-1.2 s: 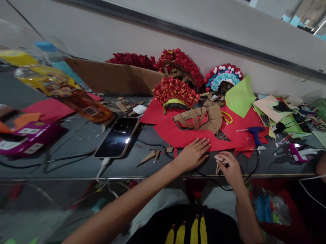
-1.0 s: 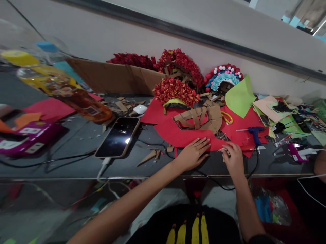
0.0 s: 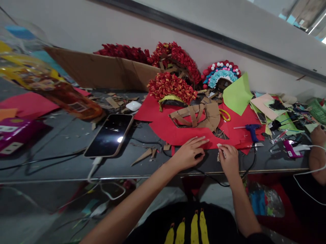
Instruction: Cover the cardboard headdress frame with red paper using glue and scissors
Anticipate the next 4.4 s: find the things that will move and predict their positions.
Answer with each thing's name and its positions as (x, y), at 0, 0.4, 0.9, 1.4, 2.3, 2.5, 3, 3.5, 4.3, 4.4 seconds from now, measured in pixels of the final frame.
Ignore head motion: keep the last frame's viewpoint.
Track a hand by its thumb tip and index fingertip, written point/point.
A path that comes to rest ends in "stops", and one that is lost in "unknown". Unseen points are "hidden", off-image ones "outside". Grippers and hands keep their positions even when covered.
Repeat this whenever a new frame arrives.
crumpled beige tissue: (220, 152) (221, 153) (223, 146) stops
red utility knife: hidden hidden (244, 148) (248, 162) (222, 149) (220, 148) stops
left hand: (203, 154)/(204, 156) (203, 155)/(202, 156) (204, 155)/(202, 157) (202, 149)/(205, 144) stops
right hand: (220, 150)/(218, 147) (220, 151)/(217, 147) (240, 146)/(243, 146) (247, 164)/(250, 153) (223, 157)/(221, 146) (221, 156)/(219, 146) stops

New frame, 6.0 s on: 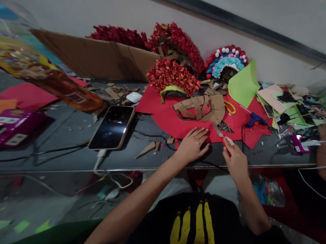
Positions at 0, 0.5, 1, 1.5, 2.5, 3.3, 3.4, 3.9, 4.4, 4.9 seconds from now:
red utility knife: (224, 142) (226, 142) (225, 142) (225, 139) (233, 144) (221, 146) (220, 146) (220, 147) (219, 149) (221, 146)
left hand: (209, 144)/(210, 138) (209, 144)/(210, 137) (209, 144)/(210, 138) (208, 143)/(210, 138) (206, 138)/(208, 135) (203, 130)/(201, 136) (203, 130)/(201, 135) (202, 130)/(200, 134) (202, 130)/(200, 135) (202, 120)/(202, 126)
right hand: (225, 149)/(223, 139) (226, 149)/(224, 139) (227, 150)/(224, 140) (227, 148)/(224, 138) (233, 151)/(237, 137) (225, 154)/(225, 143) (224, 154)/(225, 143) (224, 155)/(224, 145) (224, 157)/(223, 146) (224, 155)/(224, 144)

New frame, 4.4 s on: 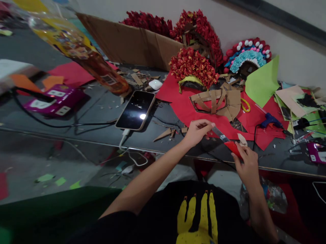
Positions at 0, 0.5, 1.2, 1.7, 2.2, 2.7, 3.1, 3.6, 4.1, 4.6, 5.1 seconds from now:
red utility knife: (231, 145) (233, 142) (272, 145) (281, 152) (283, 156) stops
left hand: (217, 124)/(213, 128) (219, 114)/(217, 120) (213, 90)/(214, 98) (198, 108)/(197, 108) (186, 120)/(188, 116) (217, 131)/(221, 127) stops
right hand: (234, 154)/(234, 143) (234, 152)/(236, 141) (268, 151)/(275, 145) (277, 158)/(285, 152) (245, 122)/(244, 123) (228, 119)/(236, 120) (229, 115)/(236, 119) (234, 119)/(235, 120) (228, 120)/(235, 119) (233, 118)/(231, 116) (231, 122)/(230, 123)

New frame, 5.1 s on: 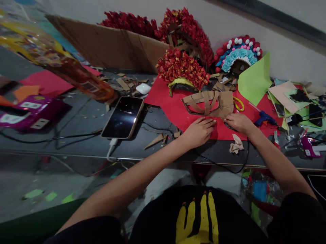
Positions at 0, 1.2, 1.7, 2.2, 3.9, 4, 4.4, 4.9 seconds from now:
cardboard headdress frame: (210, 104) (210, 104) (210, 104) (210, 104) (196, 145) (194, 146) (208, 112) (157, 95)
curved red paper piece: (218, 131) (218, 131) (218, 131) (218, 131) (221, 118) (219, 118) (252, 115) (209, 79)
left hand: (211, 133)/(215, 129) (211, 132)/(216, 128) (211, 133)/(216, 129) (211, 133)/(216, 128) (154, 133)/(144, 129) (157, 141)/(152, 139) (163, 135)/(156, 123) (186, 118)/(185, 115)
right hand: (225, 123)/(225, 123) (224, 118)/(229, 112) (229, 120)/(227, 115) (222, 115)/(223, 116) (244, 139)/(226, 138) (231, 145)/(223, 141) (233, 135)/(235, 130) (223, 119)/(224, 114)

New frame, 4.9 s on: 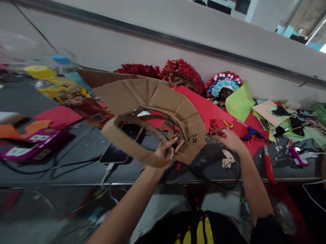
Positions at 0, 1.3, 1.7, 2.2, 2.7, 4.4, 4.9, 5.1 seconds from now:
cardboard headdress frame: (155, 121) (179, 119) (178, 121) (158, 122) (163, 127) hidden (179, 138) (181, 138)
curved red paper piece: (199, 104) (204, 111) (204, 111) (203, 100) (209, 110) hidden hidden hidden
scissors with red and yellow handles: (220, 126) (233, 114) (215, 134) (208, 162) (214, 162) hidden hidden hidden
left hand: (180, 138)/(179, 135) (182, 134)/(185, 127) (182, 135)/(184, 131) (178, 139)/(179, 136) (184, 145)/(182, 143) unknown
right hand: (213, 136)/(214, 131) (231, 107)/(231, 112) (230, 135)/(212, 134) (209, 166)/(205, 162) (209, 170)/(205, 164) unknown

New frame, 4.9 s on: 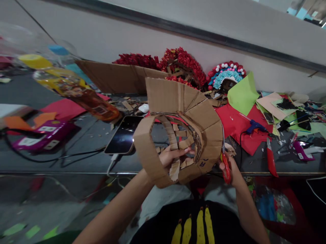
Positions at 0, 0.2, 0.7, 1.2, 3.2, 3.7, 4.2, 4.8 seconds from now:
cardboard headdress frame: (179, 131) (181, 131) (173, 127) (172, 129) (177, 130) (175, 131) (164, 133) (173, 132)
scissors with red and yellow handles: hidden hidden (226, 151) (226, 150) (222, 146) (220, 146) (230, 136) (239, 145)
left hand: (193, 152)/(191, 148) (192, 152)/(190, 148) (186, 151)/(184, 146) (186, 152)/(182, 148) (185, 151)/(183, 148) (188, 151)/(184, 150) (183, 150)/(178, 150) (167, 136)/(167, 132)

